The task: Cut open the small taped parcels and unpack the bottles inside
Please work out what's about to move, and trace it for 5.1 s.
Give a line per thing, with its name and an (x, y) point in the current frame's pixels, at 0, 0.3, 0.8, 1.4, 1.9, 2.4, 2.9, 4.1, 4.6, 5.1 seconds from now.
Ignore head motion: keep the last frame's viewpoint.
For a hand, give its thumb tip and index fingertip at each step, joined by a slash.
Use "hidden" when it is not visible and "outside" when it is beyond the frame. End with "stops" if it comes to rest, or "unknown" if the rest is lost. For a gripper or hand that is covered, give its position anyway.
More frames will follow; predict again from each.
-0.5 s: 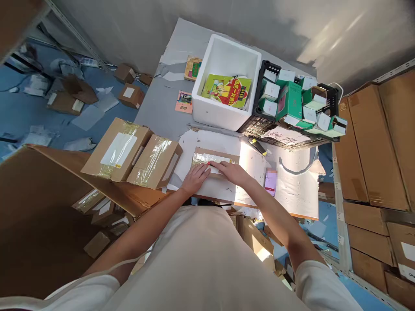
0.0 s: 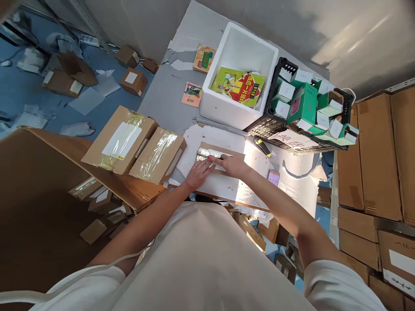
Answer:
small flat taped cardboard parcel with white label: (219, 161) (219, 162) (221, 161) (226, 163) (225, 161) (225, 161) (222, 157) (224, 167) stops
red and black utility knife: (220, 159) (226, 160) (262, 177) (253, 177) (255, 174) (251, 180) (246, 182) (255, 172) (251, 178) (251, 178)
left hand: (208, 172)/(216, 167) (208, 173)/(216, 169) (209, 171)/(216, 167) (218, 175)/(223, 149) (218, 173)/(222, 147) (218, 173)/(223, 148) (223, 168)/(213, 148) (209, 165)/(200, 158) (221, 179)/(223, 152) (220, 180)/(223, 153)
right hand: (223, 168)/(211, 156) (230, 169)/(216, 159) (276, 186)/(257, 172) (253, 187)/(252, 174) (256, 182)/(254, 169) (253, 190)/(249, 176) (248, 181)/(247, 176) (253, 172)/(253, 170) (252, 186)/(253, 174) (252, 186)/(251, 172)

